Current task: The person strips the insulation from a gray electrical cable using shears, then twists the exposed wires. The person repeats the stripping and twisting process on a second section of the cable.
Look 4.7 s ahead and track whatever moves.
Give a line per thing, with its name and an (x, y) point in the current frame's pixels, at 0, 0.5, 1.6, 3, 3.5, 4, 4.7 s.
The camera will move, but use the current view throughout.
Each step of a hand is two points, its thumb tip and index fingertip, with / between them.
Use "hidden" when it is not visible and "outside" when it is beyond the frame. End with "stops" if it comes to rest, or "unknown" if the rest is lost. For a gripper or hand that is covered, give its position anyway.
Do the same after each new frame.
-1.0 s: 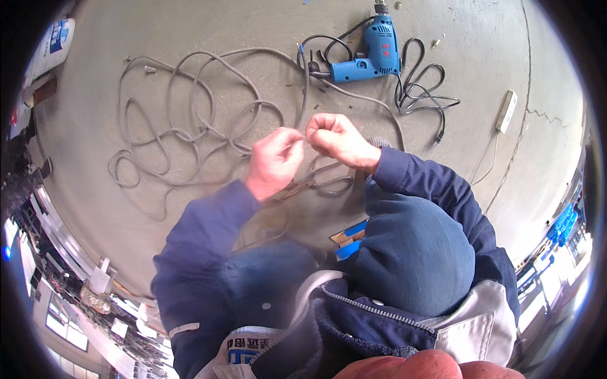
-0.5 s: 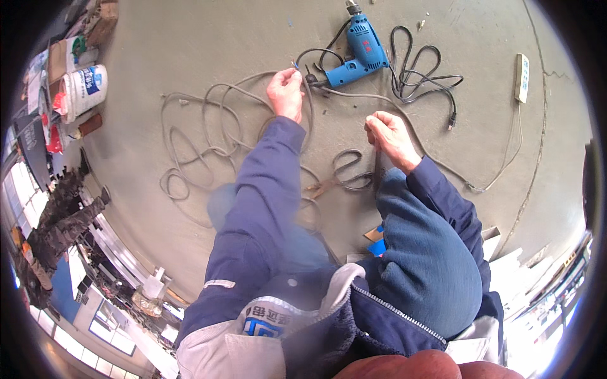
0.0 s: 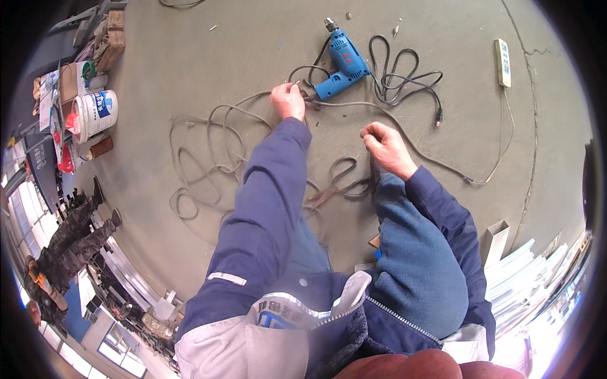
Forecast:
long gray electrical cable: (241, 157) (261, 168) (252, 168) (255, 170) (268, 148) (259, 170) (254, 168)
left hand: (290, 87)/(288, 84) (311, 121)/(315, 115) (303, 137)/(301, 132) (327, 158)/(327, 156) (316, 150)/(317, 151) (310, 142)/(310, 141) (318, 146)/(319, 144)
right hand: (366, 138)/(364, 136) (328, 120)/(314, 107) (310, 134)/(310, 134) (333, 154)/(339, 161) (329, 162)/(335, 155) (331, 150)/(328, 136) (326, 140)/(325, 133)

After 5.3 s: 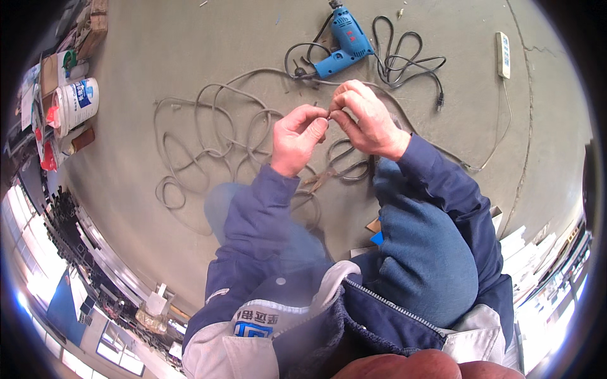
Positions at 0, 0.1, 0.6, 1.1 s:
long gray electrical cable: (250, 148) (250, 149) (248, 149) (234, 126)
left hand: (323, 120)/(326, 115) (324, 120)/(326, 117) (324, 129)/(327, 128) (265, 109)/(264, 109)
right hand: (334, 118)/(338, 111) (334, 120)/(336, 113) (334, 130)/(338, 124) (323, 79)/(322, 68)

